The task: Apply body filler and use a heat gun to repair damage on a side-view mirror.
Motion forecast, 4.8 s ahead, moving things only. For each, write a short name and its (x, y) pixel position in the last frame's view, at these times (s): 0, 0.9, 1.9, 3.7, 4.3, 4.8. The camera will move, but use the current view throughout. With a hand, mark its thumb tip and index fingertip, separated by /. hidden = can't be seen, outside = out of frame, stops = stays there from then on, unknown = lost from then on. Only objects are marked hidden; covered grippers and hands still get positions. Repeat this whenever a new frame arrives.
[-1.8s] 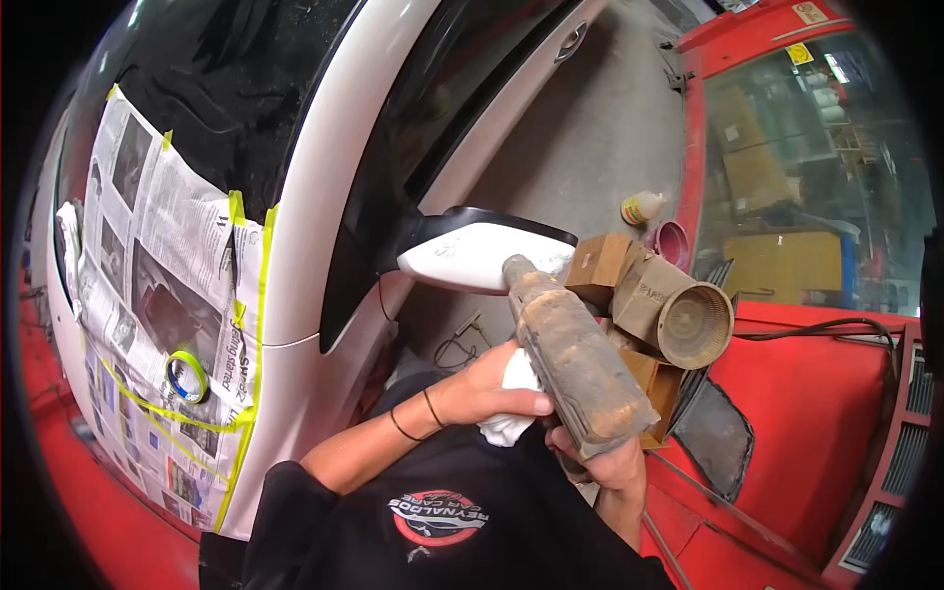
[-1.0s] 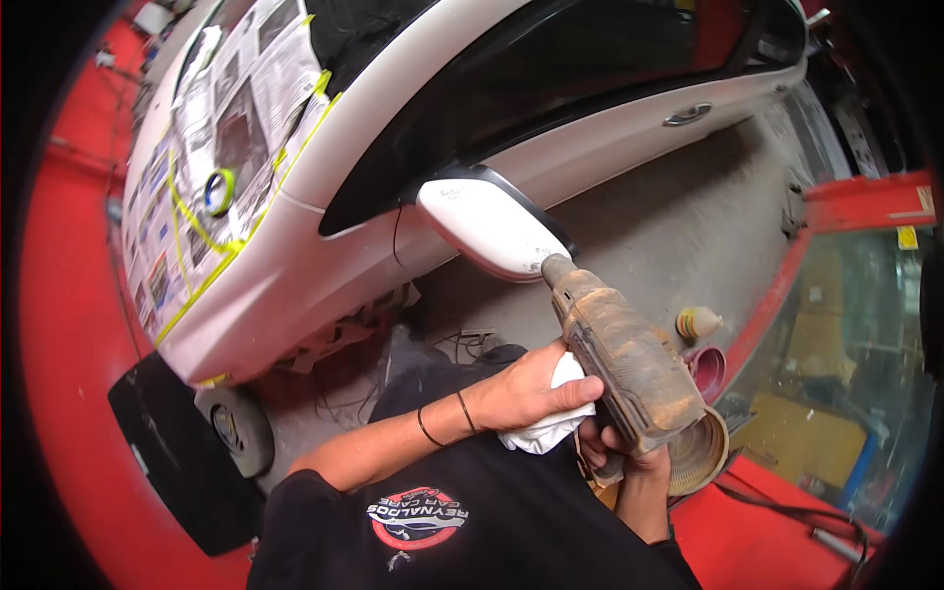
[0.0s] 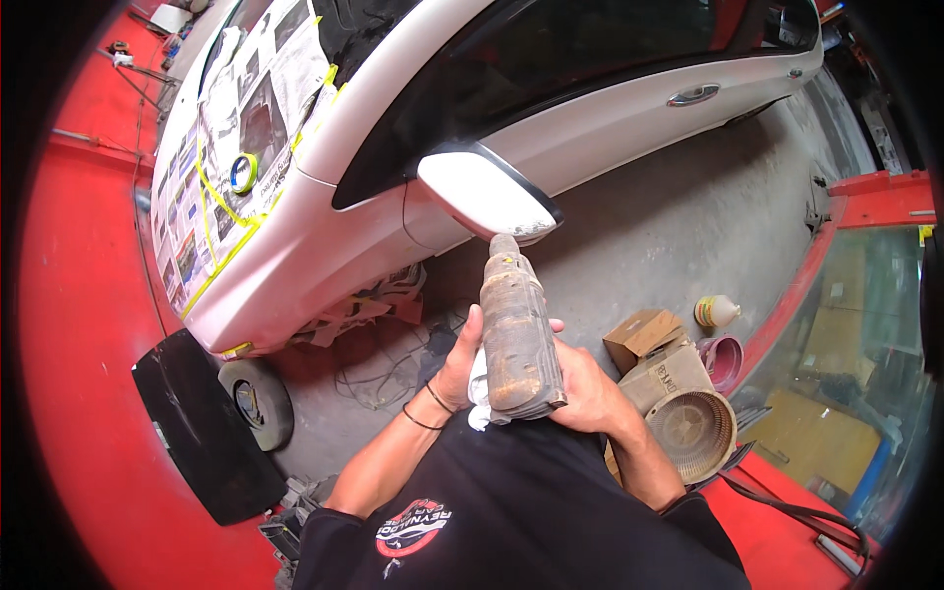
worn grey heat gun: (518, 336) (574, 318) (496, 282) (503, 333) (495, 341) (513, 344)
white rag: (479, 394) (529, 379) (423, 337) (427, 364) (432, 374) (441, 375)
left hand: (467, 300)/(545, 302) (526, 289)/(584, 300) (441, 249)/(503, 293) (452, 305)/(507, 334) (464, 332)/(503, 338) (476, 341)/(515, 344)
right hand: (522, 398)/(517, 343) (572, 389)/(564, 345) (452, 350)/(473, 331) (461, 403)/(483, 363) (475, 409)/(486, 361) (474, 407)/(491, 375)

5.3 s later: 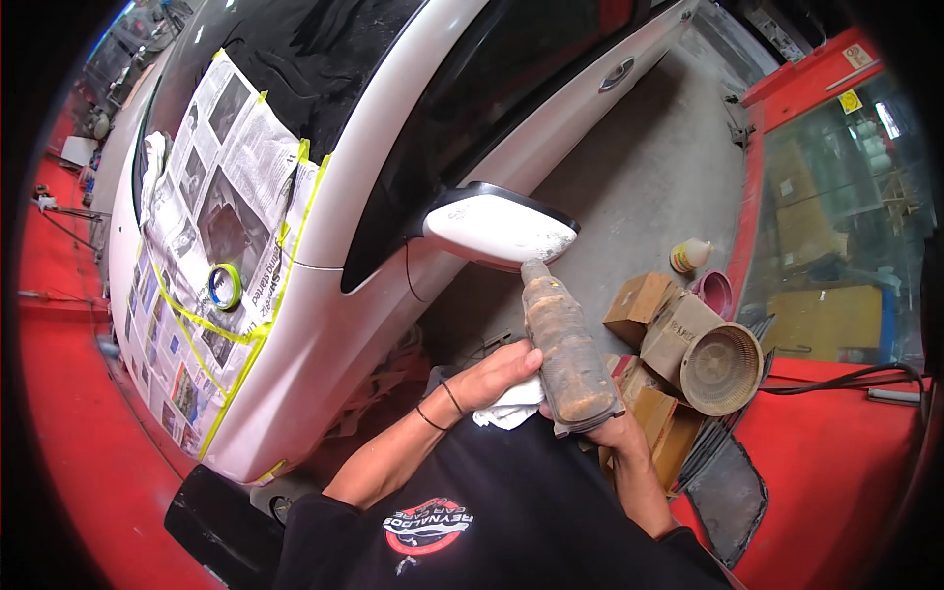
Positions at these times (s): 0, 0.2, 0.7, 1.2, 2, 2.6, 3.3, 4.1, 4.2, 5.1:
worn grey heat gun: (568, 353) (564, 351) (561, 342) (560, 338) (587, 329) (590, 342) (242, 470) (163, 328) (166, 335) (170, 357)
white rag: (510, 406) (505, 403) (503, 394) (505, 394) (531, 389) (551, 417) (330, 492) (204, 373) (205, 370) (254, 413)
flat metal filler spreader: (227, 236) (227, 236) (227, 236) (227, 236) (227, 236) (227, 236) (227, 236) (231, 229) (227, 228) (313, 357)
left hand: (538, 355)/(566, 359) (533, 346)/(562, 361) (528, 338)/(563, 358) (527, 337)/(564, 351) (563, 329)/(586, 338) (560, 367)/(577, 330) (287, 472)/(272, 444) (163, 351)/(178, 332) (165, 351)/(179, 331) (219, 383)/(214, 379)
right hand: (545, 416)/(551, 381) (548, 411)/(549, 385) (546, 403)/(547, 378) (547, 400)/(547, 376) (559, 392)/(568, 365) (641, 384)/(630, 357) (324, 488)/(273, 474) (247, 230)/(234, 191) (238, 219)/(238, 193) (318, 333)/(319, 327)

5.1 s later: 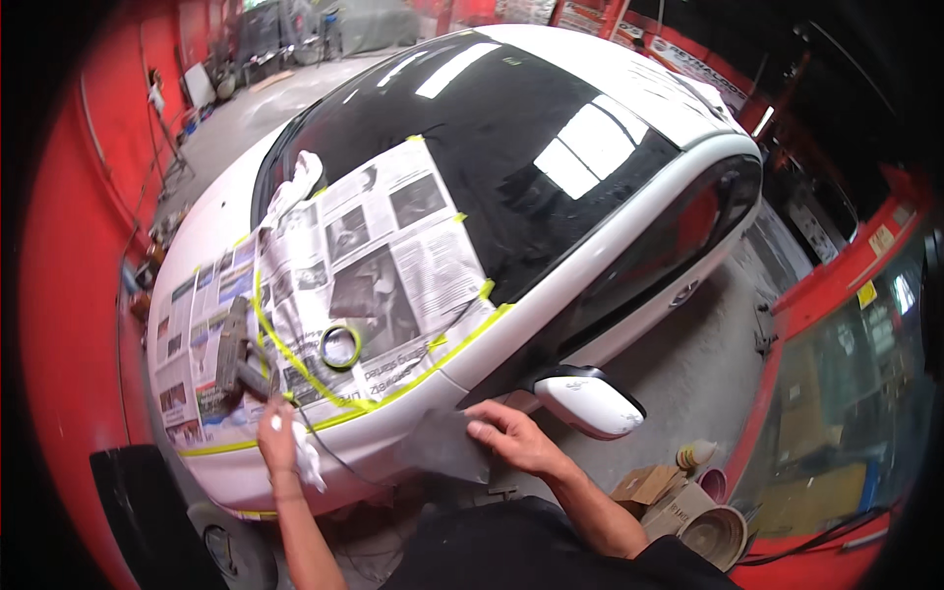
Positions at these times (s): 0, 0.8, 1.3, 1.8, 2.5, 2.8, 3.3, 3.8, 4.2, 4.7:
white rag: (307, 457) (578, 559) (627, 527) (672, 540) (674, 436) (670, 433) (669, 429) (672, 426) (675, 429) (657, 428)
flat metal filler spreader: (447, 445) (515, 553) (579, 556) (650, 531) (654, 435) (648, 431) (648, 431) (650, 429) (653, 431) (636, 428)
left hand: (287, 413)/(279, 406) (513, 574)/(524, 541) (584, 570)/(578, 556) (654, 543)/(652, 538) (601, 483)/(599, 485) (520, 532)/(521, 533) (481, 551)/(483, 553) (499, 569)/(500, 573) (504, 560)/(505, 564) (497, 425)/(492, 422)
right hand: (470, 430)/(463, 425) (594, 568)/(566, 547) (641, 530)/(614, 519) (685, 528)/(650, 522) (657, 440)/(661, 448) (650, 435)/(654, 442) (651, 433)/(655, 443) (651, 431)/(654, 438) (652, 438)/(652, 443) (640, 435)/(641, 439)

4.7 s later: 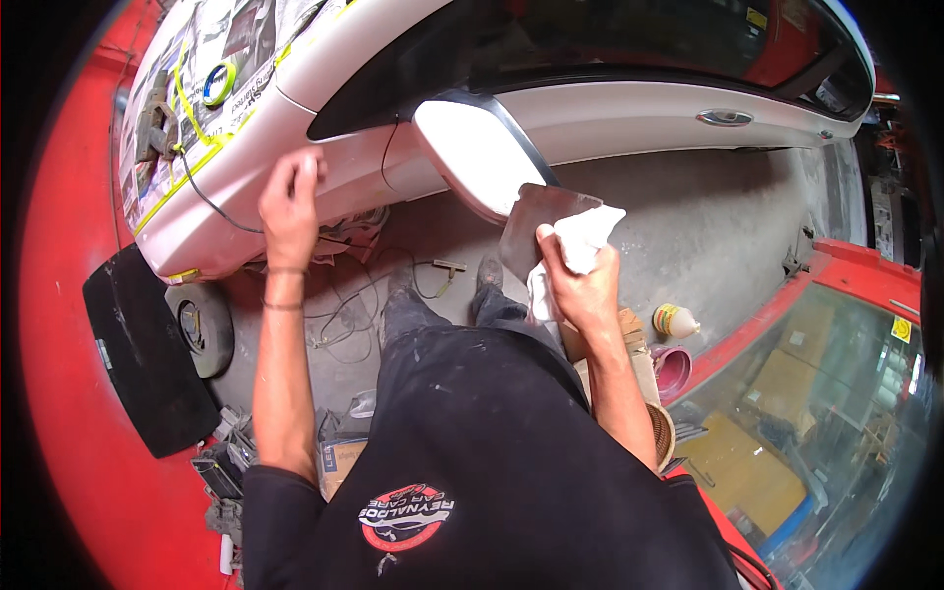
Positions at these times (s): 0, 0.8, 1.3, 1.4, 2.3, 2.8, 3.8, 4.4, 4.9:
white rag: (580, 245) (569, 265) (576, 256) (581, 255) (605, 186) (592, 209) (568, 205) (559, 203) (609, 238)
flat metal filler spreader: (543, 227) (540, 242) (543, 233) (545, 237) (561, 191) (547, 207) (524, 195) (513, 200) (567, 231)
left hand: (312, 164)/(319, 160) outside outside outside outside stops
right hand: (542, 241)/(548, 250) (536, 250)/(544, 258) (542, 241)/(544, 258) (549, 242)/(553, 259) (567, 202)/(576, 204) (544, 216)/(554, 214) (524, 201)/(538, 200) (514, 226)/(527, 217) (561, 242)/(574, 255)

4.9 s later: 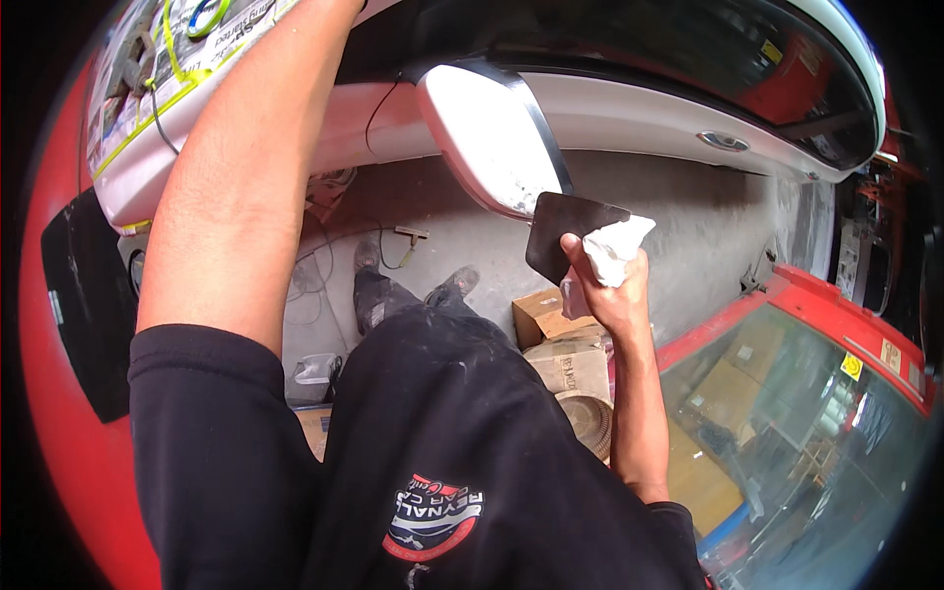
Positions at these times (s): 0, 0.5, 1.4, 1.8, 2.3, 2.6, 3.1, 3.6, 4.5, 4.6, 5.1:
white rag: (612, 251) (593, 232) (600, 251) (600, 244) (526, 202) (628, 268) (599, 237) (597, 262) (590, 256) (564, 235) (565, 255)
flat metal filler spreader: (569, 235) (549, 206) (564, 228) (563, 220) (501, 173) (583, 246) (554, 212) (561, 232) (558, 229) (535, 205) (533, 220)
right hand: (562, 245)/(572, 260) (547, 238)/(549, 232) (555, 245)/(556, 238) (550, 250)/(550, 226) (515, 231)/(514, 206) (579, 261)/(584, 274) (559, 254)/(557, 233) (563, 257)/(557, 242) (553, 267)/(555, 239) (537, 257)/(538, 227) (523, 261)/(525, 232)

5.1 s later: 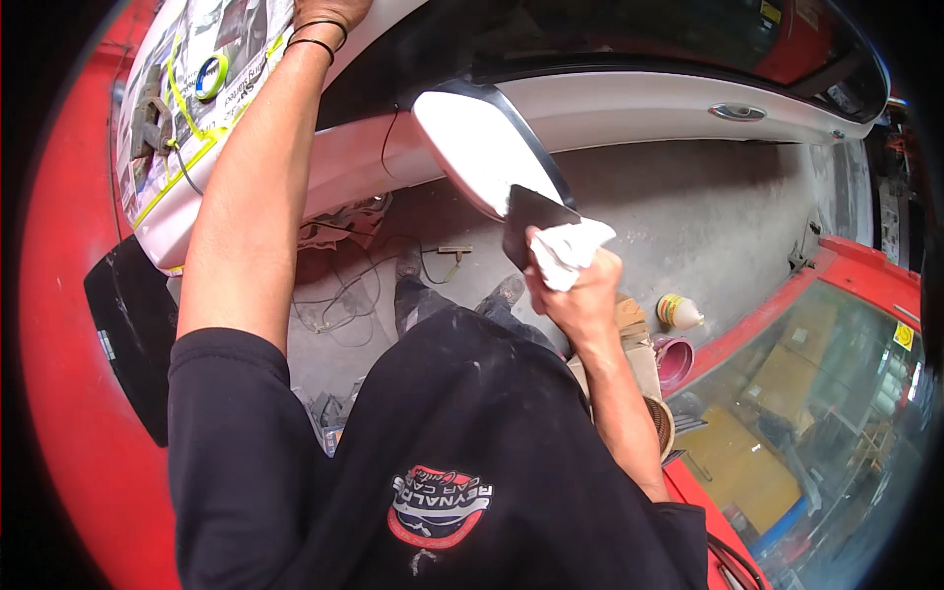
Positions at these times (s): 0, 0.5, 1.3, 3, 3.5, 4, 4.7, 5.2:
white rag: (568, 252) (559, 240) (550, 227) (602, 248) (630, 260) (594, 263) (583, 273) (593, 339)
flat metal filler spreader: (533, 223) (524, 211) (522, 207) (560, 224) (588, 235) (553, 234) (544, 234) (558, 329)
right hand: (529, 263)/(525, 235) (523, 227)/(527, 244) (525, 230)/(534, 234) (571, 254)/(570, 234) (581, 258)/(590, 268) (549, 258)/(554, 250) (534, 267)/(538, 258) (561, 363)/(567, 345)

